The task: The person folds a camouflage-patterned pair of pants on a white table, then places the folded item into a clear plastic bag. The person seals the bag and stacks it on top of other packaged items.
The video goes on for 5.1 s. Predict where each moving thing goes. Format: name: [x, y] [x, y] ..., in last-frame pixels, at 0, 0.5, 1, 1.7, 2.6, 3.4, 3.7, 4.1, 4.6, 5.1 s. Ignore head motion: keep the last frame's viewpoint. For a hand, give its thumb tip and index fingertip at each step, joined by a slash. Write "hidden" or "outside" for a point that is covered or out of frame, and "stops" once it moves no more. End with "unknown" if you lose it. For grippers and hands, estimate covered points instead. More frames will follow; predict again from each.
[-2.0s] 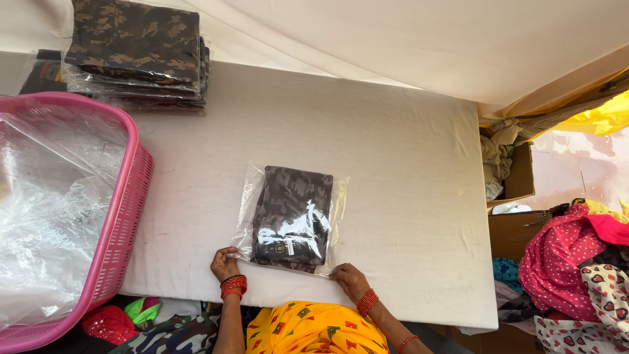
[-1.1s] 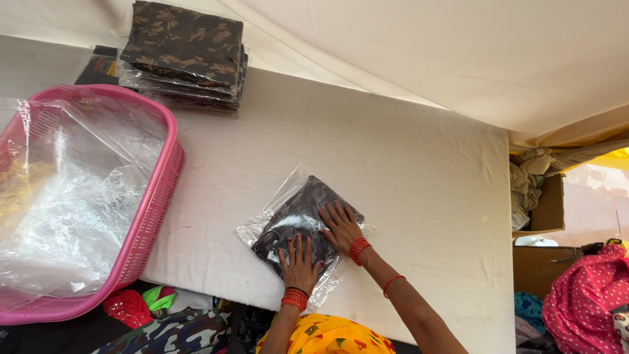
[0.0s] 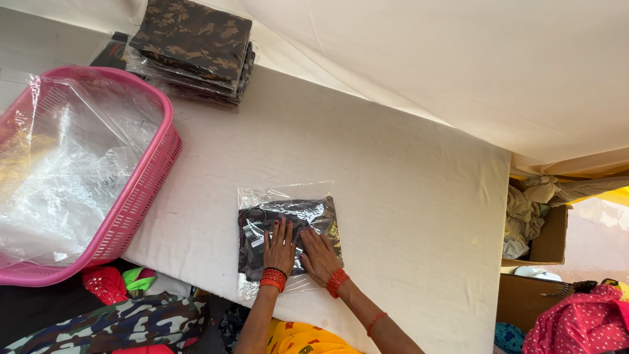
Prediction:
camouflage pants in clear plastic bag: [288, 238] [284, 243] [283, 240] [287, 236] [301, 238] [312, 245] [308, 245] [318, 250] [320, 254] [326, 255]
left hand: [294, 244]/[289, 222] [257, 225]/[249, 209] [235, 247]/[231, 242] [235, 246]/[224, 232] [255, 225]/[246, 212] [252, 227]/[267, 234] [236, 261]/[238, 265] [258, 282]/[267, 287] [258, 233]/[246, 227] [260, 251]/[255, 237]
right hand: [301, 254]/[303, 232] [301, 270]/[309, 243] [321, 269]/[329, 252] [321, 233]/[326, 225] [349, 242]/[360, 231] [349, 257]/[350, 253] [343, 219]/[348, 212] [279, 189]/[289, 184] [337, 190]/[342, 198] [344, 186]/[338, 177]

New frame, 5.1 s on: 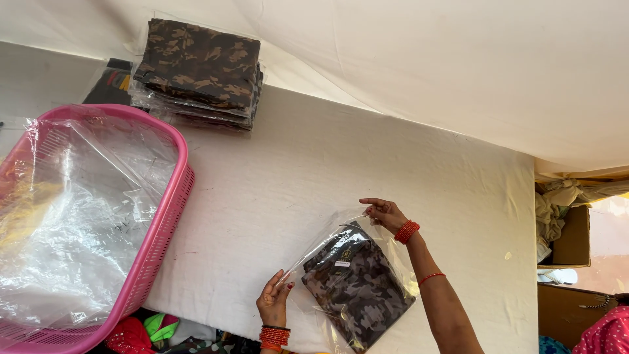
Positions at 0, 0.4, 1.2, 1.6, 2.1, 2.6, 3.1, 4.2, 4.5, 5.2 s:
camouflage pants in clear plastic bag: [358, 285] [361, 292] [348, 284] [338, 280] [345, 280] [341, 282] [309, 228] [199, 60] [207, 65] [208, 67]
left hand: [288, 286]/[281, 270] [298, 305]/[287, 282] [280, 287]/[282, 289] [276, 296]/[267, 292] [305, 251]/[294, 241] [303, 263]/[301, 268] [261, 227]/[264, 229] [164, 42]/[138, 10] [176, 32]/[170, 12] [168, 31]/[162, 13]
right hand: [368, 210]/[361, 201] [388, 225]/[379, 214] [355, 206]/[352, 209] [324, 204]/[325, 197] [395, 295]/[414, 291] [374, 297]/[389, 290] unknown

